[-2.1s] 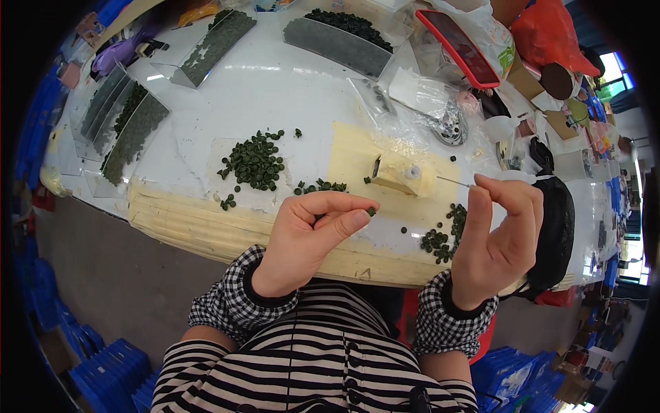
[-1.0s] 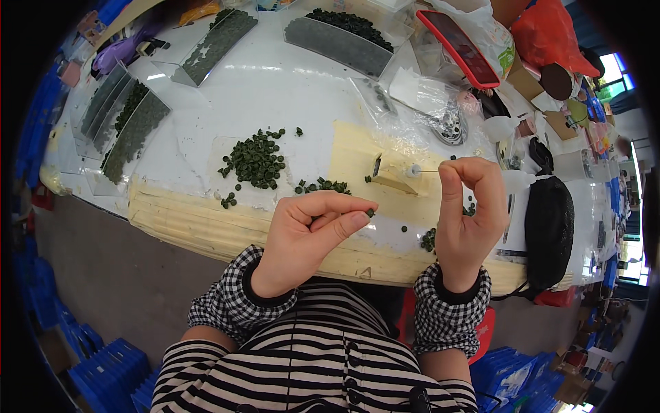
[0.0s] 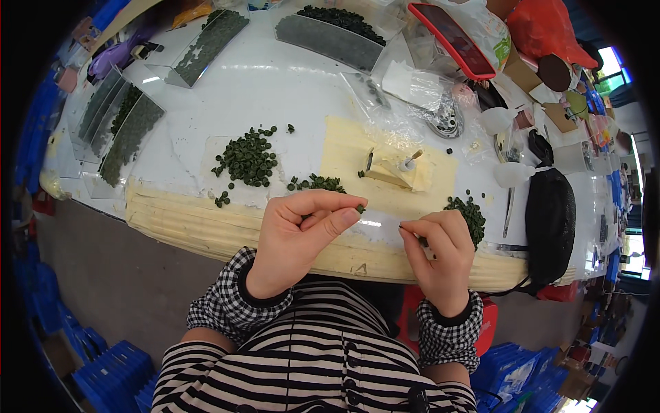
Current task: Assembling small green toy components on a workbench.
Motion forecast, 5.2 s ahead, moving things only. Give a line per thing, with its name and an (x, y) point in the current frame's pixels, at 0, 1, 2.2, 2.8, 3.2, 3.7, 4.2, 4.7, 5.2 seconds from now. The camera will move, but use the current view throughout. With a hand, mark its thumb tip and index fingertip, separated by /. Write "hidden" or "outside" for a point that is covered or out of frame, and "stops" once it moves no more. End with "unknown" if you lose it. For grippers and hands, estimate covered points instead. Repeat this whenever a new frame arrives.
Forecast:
small green toy wheel: (360, 209) (377, 220) (379, 224) (375, 225) stops
small dark green disc cap: (401, 225) (381, 220) (382, 223) (378, 225) (380, 226) (379, 226) stops
left hand: (353, 216)/(360, 201) (368, 230)/(373, 212) (367, 231)/(373, 213) (365, 231)/(373, 215) (366, 232)/(373, 215) (365, 232)/(374, 217) stops
right hand: (411, 236)/(412, 223) (381, 228)/(390, 217) (376, 244)/(385, 222) (377, 244)/(378, 226) (378, 244)/(382, 226) (380, 245)/(382, 227) (377, 249)/(375, 231) stops

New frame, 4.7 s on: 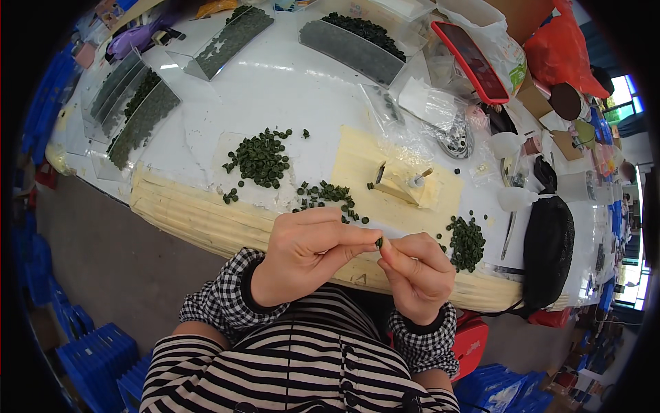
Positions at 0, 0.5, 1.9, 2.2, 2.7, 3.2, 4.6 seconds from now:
right hand: (376, 260)/(380, 243) (379, 258)/(380, 242) (380, 253)/(388, 233) (381, 252)/(388, 232) (381, 251)/(388, 230) (379, 253)/(386, 232) (379, 257)/(381, 240)

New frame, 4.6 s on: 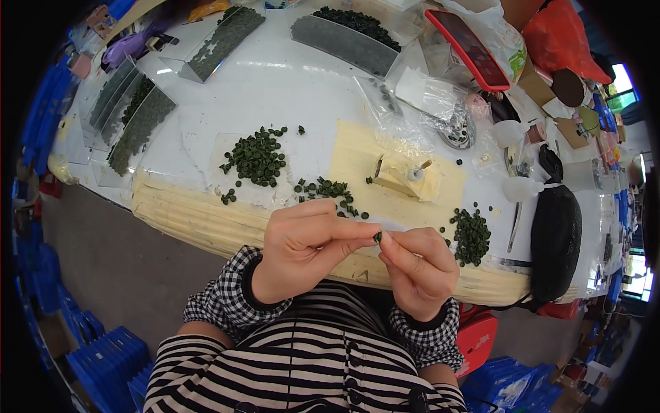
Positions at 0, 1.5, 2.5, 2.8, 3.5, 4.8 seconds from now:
handful of green toy wheels: hidden hidden hidden (275, 190) (320, 224) (341, 252)
small dark green disc cap: hidden hidden hidden (442, 229) (407, 228) (408, 230)
left hand: (363, 241)/(376, 223) (363, 244)/(375, 229) (330, 206)/(337, 192) (278, 166)/(291, 150) (313, 196)/(348, 182) (370, 260)/(385, 260)
right hand: (380, 253)/(380, 236) (379, 255)/(377, 240) (433, 233)/(440, 217) (452, 235)/(456, 233) (403, 245)/(411, 232) (392, 254)/(402, 243)

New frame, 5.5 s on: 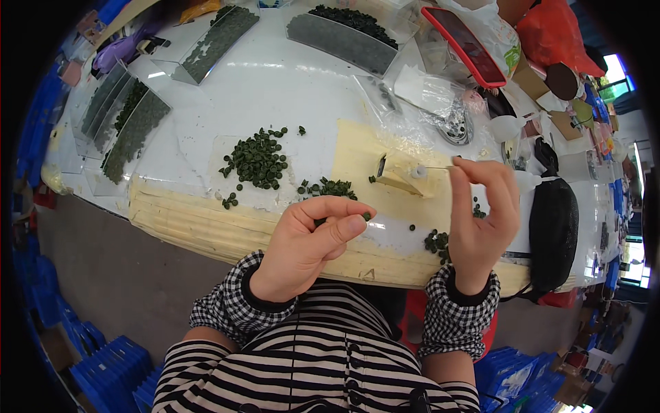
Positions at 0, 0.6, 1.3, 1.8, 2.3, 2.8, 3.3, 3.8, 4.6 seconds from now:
thin needle glue applicator: (440, 168) (414, 222) (400, 221) (434, 166) stops
handful of green toy wheels: (320, 222) (332, 225) (333, 229) (335, 229) (337, 229) (340, 229) (340, 230) (342, 234) hidden
small green toy wheel: (366, 216) (372, 222) (373, 228) (370, 223) (370, 220) (380, 229) stops
small dark green disc cap: (411, 227) (411, 227) (411, 227) (411, 227) (412, 225) (397, 227) (389, 227) stops
left hand: (356, 221)/(368, 210) (359, 219)/(372, 229) (360, 222)/(371, 236) (353, 219)/(364, 230) (355, 217)/(366, 229) (367, 225)/(373, 236) (371, 223)/(375, 236) (372, 224)/(377, 238) (371, 238)/(380, 219)
right hand: (459, 176)/(463, 170) (441, 213)/(433, 201) (428, 211)/(418, 198) (441, 170)/(447, 165) (420, 231)/(422, 225) (397, 234)/(401, 225) (388, 232)/(395, 225) (380, 238)/(389, 231) (381, 248)/(391, 231)

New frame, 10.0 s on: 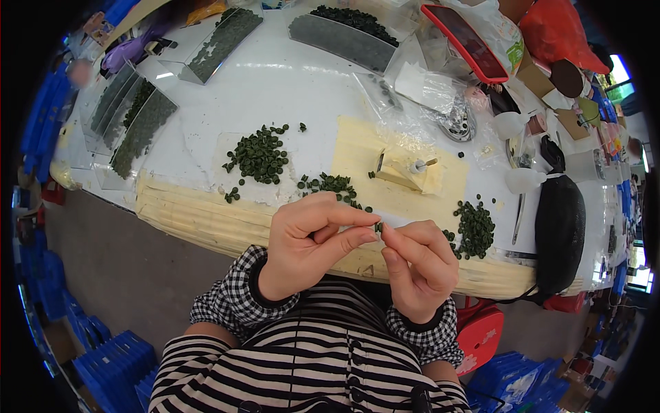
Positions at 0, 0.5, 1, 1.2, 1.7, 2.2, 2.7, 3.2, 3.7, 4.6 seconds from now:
small green toy wheel: (377, 227) (379, 226) (380, 226) (379, 228) (381, 227) (380, 231) (379, 238) (381, 235) (381, 242) (379, 245)
small dark green disc cap: (381, 227) (382, 226) (383, 226) (382, 228) (385, 227) (383, 231) (382, 237) (384, 235) (384, 241) (382, 245)
right hand: (381, 247)/(387, 225) (384, 246)/(387, 223) (384, 246)/(387, 223) (383, 248)/(387, 224) (380, 249)/(387, 227) (378, 252)/(385, 230) (377, 256)/(381, 236) (383, 251)/(388, 233) (382, 244)/(394, 234) (382, 245)/(387, 241)

